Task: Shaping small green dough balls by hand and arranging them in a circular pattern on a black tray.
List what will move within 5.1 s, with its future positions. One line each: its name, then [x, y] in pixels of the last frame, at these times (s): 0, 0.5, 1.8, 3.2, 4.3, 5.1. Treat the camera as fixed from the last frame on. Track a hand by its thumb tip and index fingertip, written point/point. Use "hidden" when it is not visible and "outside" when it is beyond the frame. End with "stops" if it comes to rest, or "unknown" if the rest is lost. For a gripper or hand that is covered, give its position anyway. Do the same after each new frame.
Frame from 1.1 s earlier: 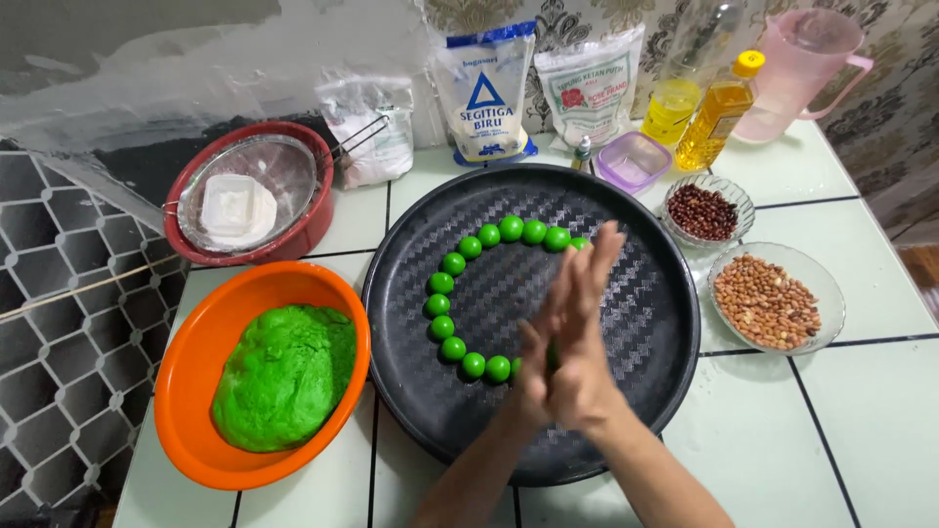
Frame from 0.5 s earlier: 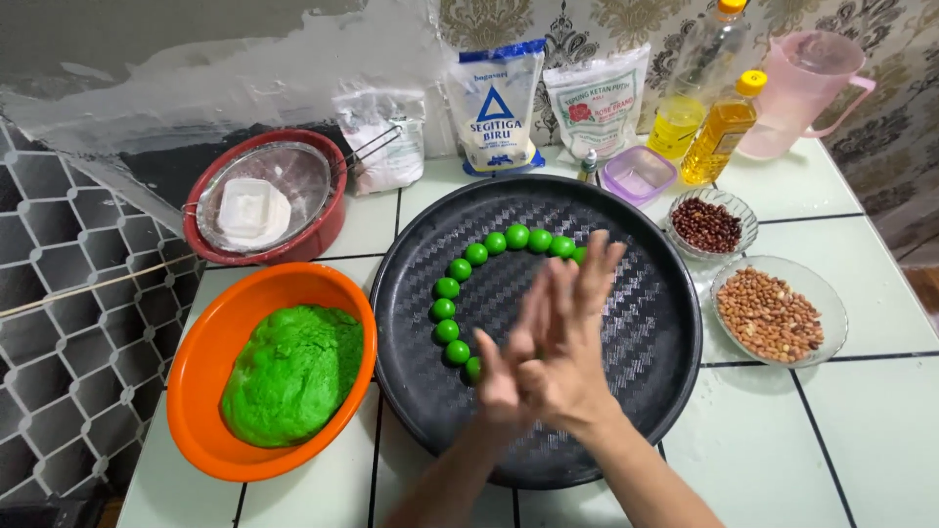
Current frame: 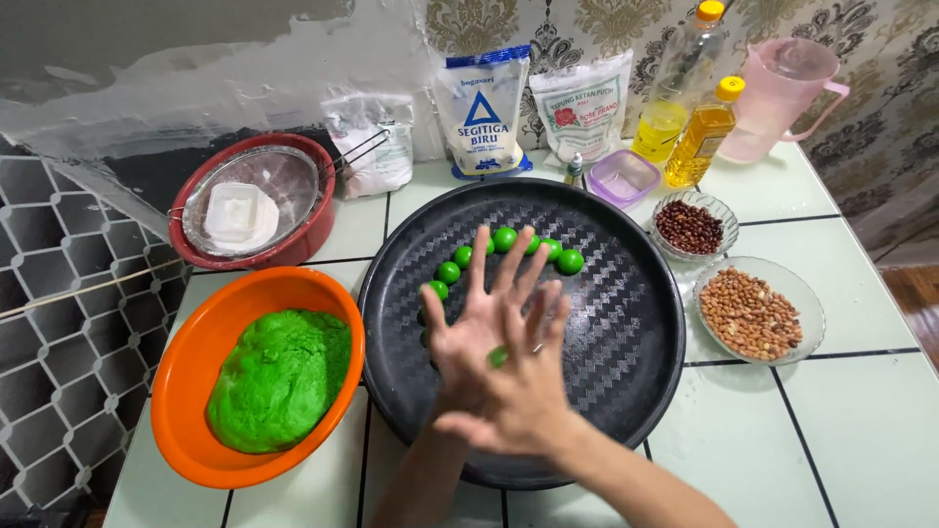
small green dough ball: [497, 356] hidden [509, 350] [521, 337] [520, 332] [495, 336]
left hand: [428, 292]/[489, 230] [447, 321]/[521, 262] [411, 320]/[493, 240] [438, 310]/[510, 247] [401, 303]/[472, 231] [424, 285]/[492, 232]
right hand: [444, 418]/[459, 318] [441, 407]/[466, 305] [475, 373]/[515, 283] [486, 347]/[523, 263] [477, 332]/[521, 252] [467, 339]/[478, 269]

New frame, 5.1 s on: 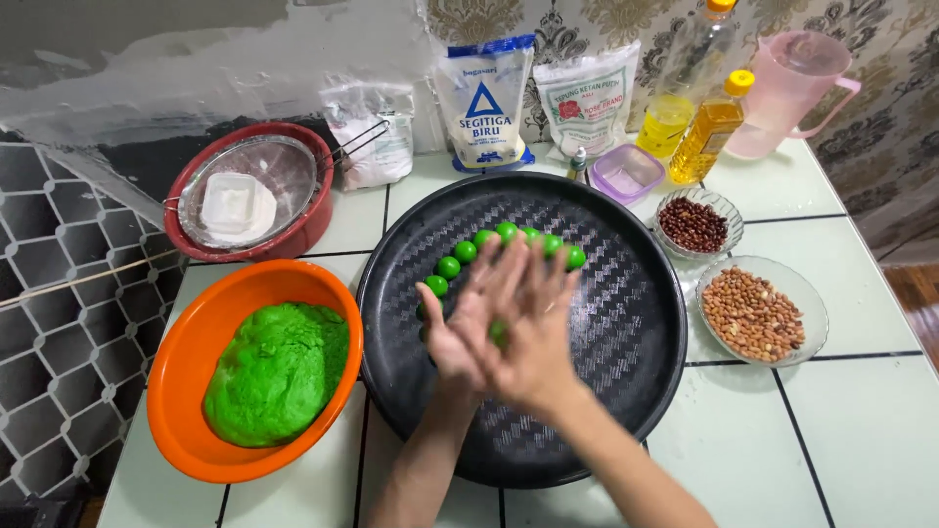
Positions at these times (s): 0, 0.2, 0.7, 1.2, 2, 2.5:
left hand: [427, 280]/[496, 227] [483, 291]/[519, 270] [433, 302]/[506, 259] [444, 298]/[502, 254] [448, 315]/[516, 260] [425, 308]/[505, 249]
right hand: [470, 336]/[483, 266] [478, 339]/[494, 261] [467, 355]/[498, 276] [447, 410]/[472, 320] [488, 357]/[520, 271] [480, 351]/[518, 269]

